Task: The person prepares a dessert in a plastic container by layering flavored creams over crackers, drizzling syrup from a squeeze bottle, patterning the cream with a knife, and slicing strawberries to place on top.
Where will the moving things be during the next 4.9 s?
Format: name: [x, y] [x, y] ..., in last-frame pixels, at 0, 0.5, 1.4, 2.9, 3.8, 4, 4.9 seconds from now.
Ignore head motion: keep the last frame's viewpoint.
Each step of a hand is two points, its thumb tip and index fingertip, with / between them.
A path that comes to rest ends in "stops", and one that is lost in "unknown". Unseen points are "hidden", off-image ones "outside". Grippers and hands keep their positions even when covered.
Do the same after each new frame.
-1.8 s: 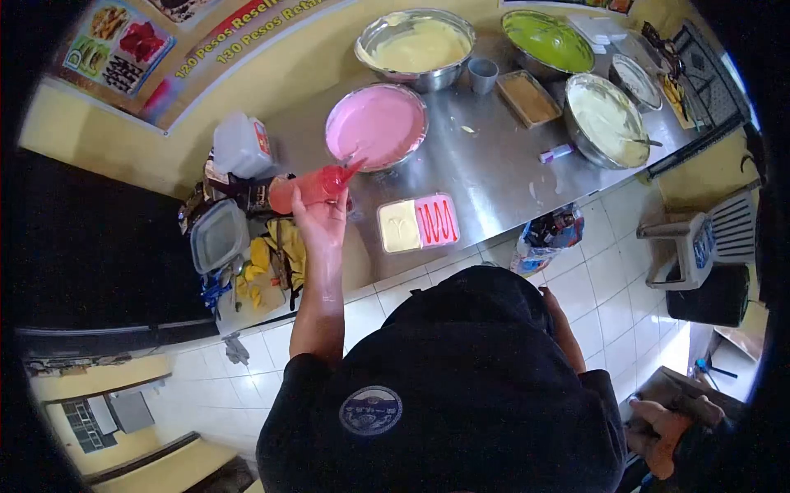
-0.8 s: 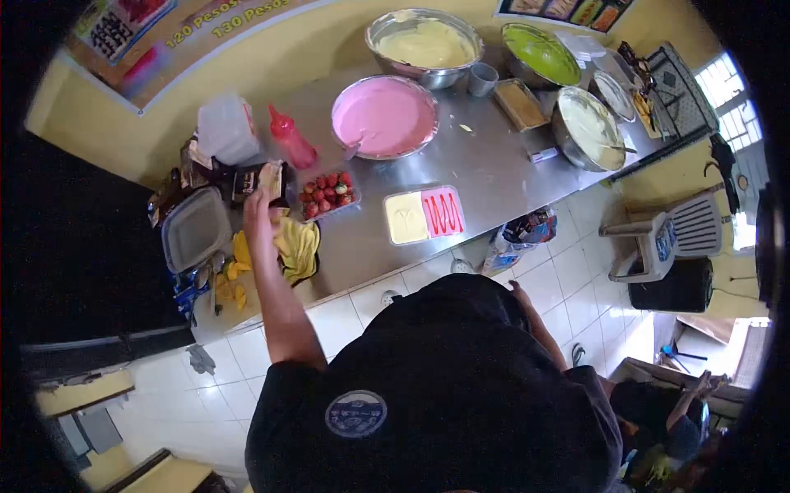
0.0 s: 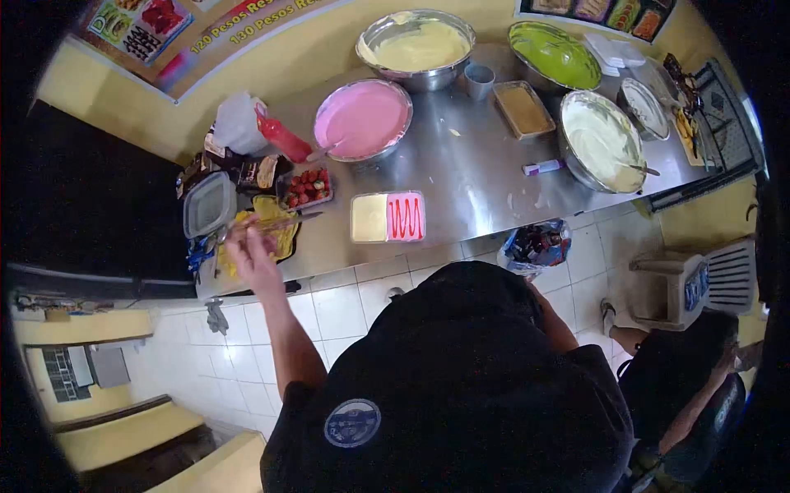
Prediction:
small knife with wooden handle: [274, 224] [384, 200] [418, 206] [333, 246] [262, 284] [270, 300] [247, 336]
left hand: [254, 229]/[254, 224] [384, 194]/[376, 189] [414, 203]/[404, 195] [319, 247]/[312, 242] [252, 299]/[258, 296] [263, 322]/[269, 319] [264, 353]/[266, 348]
right hand: [515, 273]/[507, 273] [543, 269]/[540, 270] [543, 264]/[540, 264] [535, 255]/[534, 251] [412, 192]/[410, 177] [340, 204]/[329, 185] [308, 182]/[306, 170]

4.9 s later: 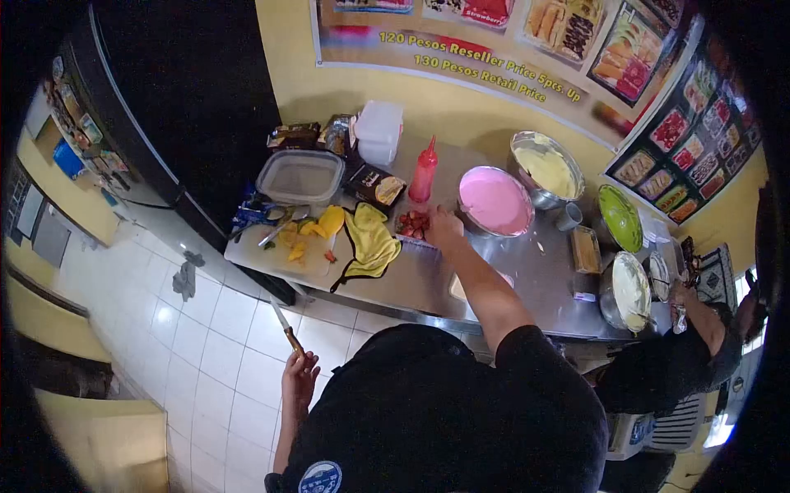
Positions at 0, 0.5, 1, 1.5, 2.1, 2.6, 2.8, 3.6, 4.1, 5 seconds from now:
small knife with wooden handle: [288, 329] [293, 327] [315, 303] [333, 389] [477, 411] [616, 358] [627, 361] [568, 341] [454, 299] [295, 250]
strawberry: hidden hidden [394, 254] [369, 350] [474, 377] [584, 366] [594, 370] [542, 350] [448, 320] [326, 262]
left hand: [302, 356]/[302, 351] [312, 350]/[311, 344] [342, 315]/[342, 301] [372, 363]/[362, 355] [476, 384]/[470, 377] [583, 367]/[584, 361] [593, 370]/[595, 363] [541, 352]/[539, 344] [441, 320]/[431, 314] [303, 275]/[303, 268]
right hand: [431, 223]/[433, 213] [428, 225]/[428, 212] [404, 259]/[388, 246] [375, 362]/[363, 350] [480, 376]/[476, 367] [592, 356]/[593, 354] [643, 366]/[648, 365] [600, 339]/[604, 330] [459, 328]/[453, 311] [325, 270]/[326, 259]

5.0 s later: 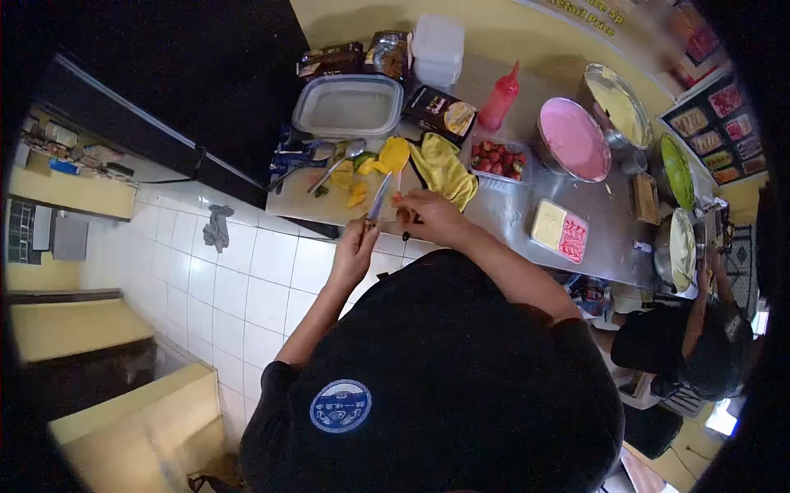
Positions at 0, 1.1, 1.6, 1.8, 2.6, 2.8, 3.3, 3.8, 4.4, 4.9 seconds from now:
small knife with wooden handle: [374, 210] [362, 223] [363, 223] [363, 222] [362, 219] [365, 218] [333, 170] [344, 180] stops
strawberry: [405, 214] [376, 211] [376, 211] [376, 210] [377, 209] [375, 209] [414, 192] [517, 230] [607, 267] [603, 266]
left hand: [376, 233]/[374, 222] [349, 244]/[354, 227] [354, 236]/[362, 218] [351, 241]/[358, 223] [351, 236]/[357, 219] [354, 233]/[363, 216] [346, 200]/[352, 181] [507, 224]/[506, 231] [586, 246]/[588, 243] [588, 226]/[589, 219]
right hand: [405, 225]/[404, 210] [382, 222]/[374, 207] [382, 221]/[375, 209] [382, 222]/[379, 210] [383, 223]/[373, 207] [384, 222]/[376, 207] [407, 203]/[408, 191] [516, 238]/[516, 226] [605, 272]/[603, 260] [613, 271]/[606, 260]

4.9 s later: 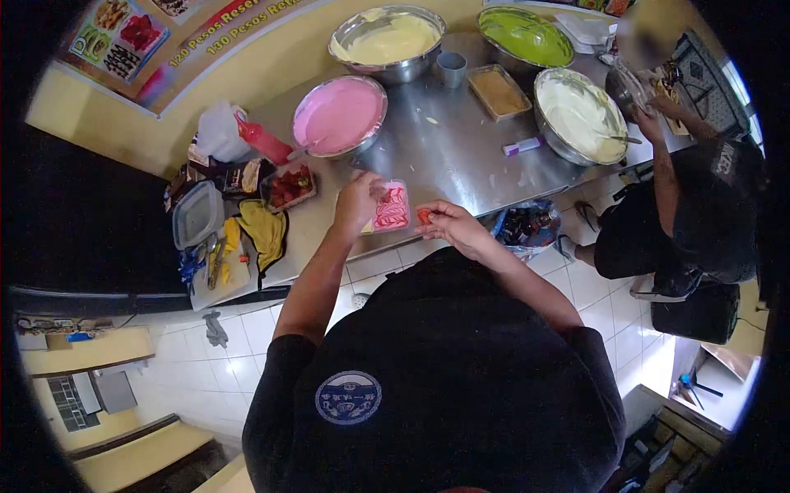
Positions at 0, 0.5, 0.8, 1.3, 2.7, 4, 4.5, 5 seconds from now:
strawberry: [425, 216] [404, 209] [408, 208] [411, 204] [395, 205] [387, 206] stops
left hand: [380, 188]/[377, 180] [393, 214]/[388, 208] [380, 207]/[374, 203] [389, 204]/[382, 195] [384, 205]/[376, 200] [385, 290]/[389, 286] [366, 297]/[370, 293] [363, 309]/[365, 303]
right hand: [431, 216]/[419, 208] [413, 211]/[403, 204] [416, 207]/[405, 200] [420, 203]/[409, 197] [410, 206]/[410, 205] [522, 269]/[521, 270] [630, 469]/[632, 452] [651, 463]/[655, 451]

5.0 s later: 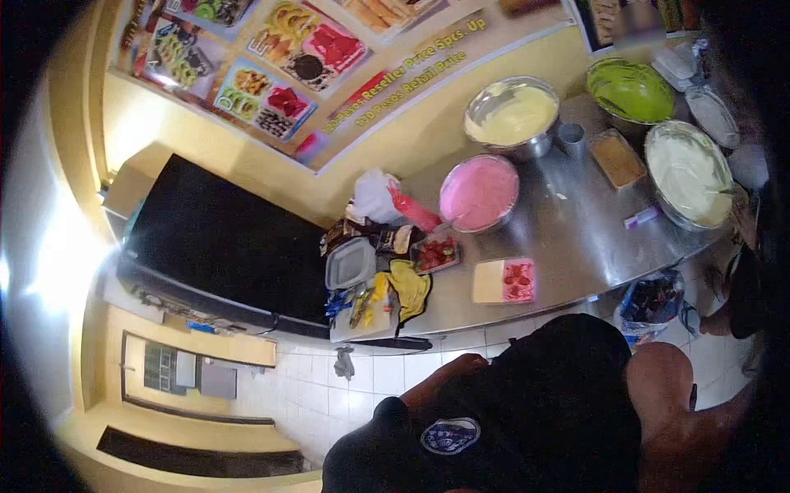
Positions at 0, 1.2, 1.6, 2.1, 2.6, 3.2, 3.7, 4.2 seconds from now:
plastic tub of cracker crumbs: [617, 159] [617, 159] [617, 159] [617, 159] [617, 159] [617, 159] [618, 163] [580, 264]
left hand: [484, 370]/[487, 365] [472, 371]/[476, 366] [442, 377]/[444, 373] [407, 378]/[409, 376] [416, 362]/[420, 361] [450, 376]/[452, 374] [450, 379]/[450, 375] [548, 275]/[548, 258]

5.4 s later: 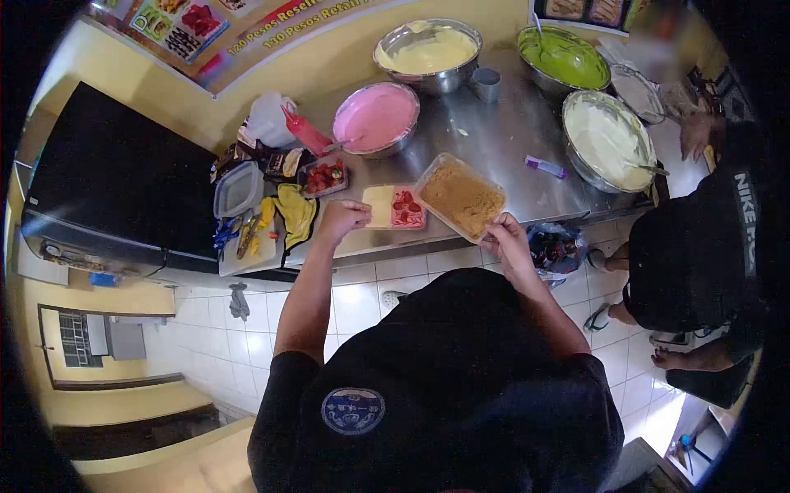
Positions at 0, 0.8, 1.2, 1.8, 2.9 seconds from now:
plastic tub of cracker crumbs: [460, 197] [470, 197] [449, 210] [472, 174] [476, 143]
left hand: [366, 212]/[368, 211] [368, 186]/[365, 188] [441, 208]/[446, 197] [325, 188]/[322, 178] [298, 225]/[287, 214]
right hand: [491, 224]/[494, 224] [498, 224]/[502, 226] [476, 230]/[479, 230] [498, 198]/[498, 190] [489, 178]/[500, 156]

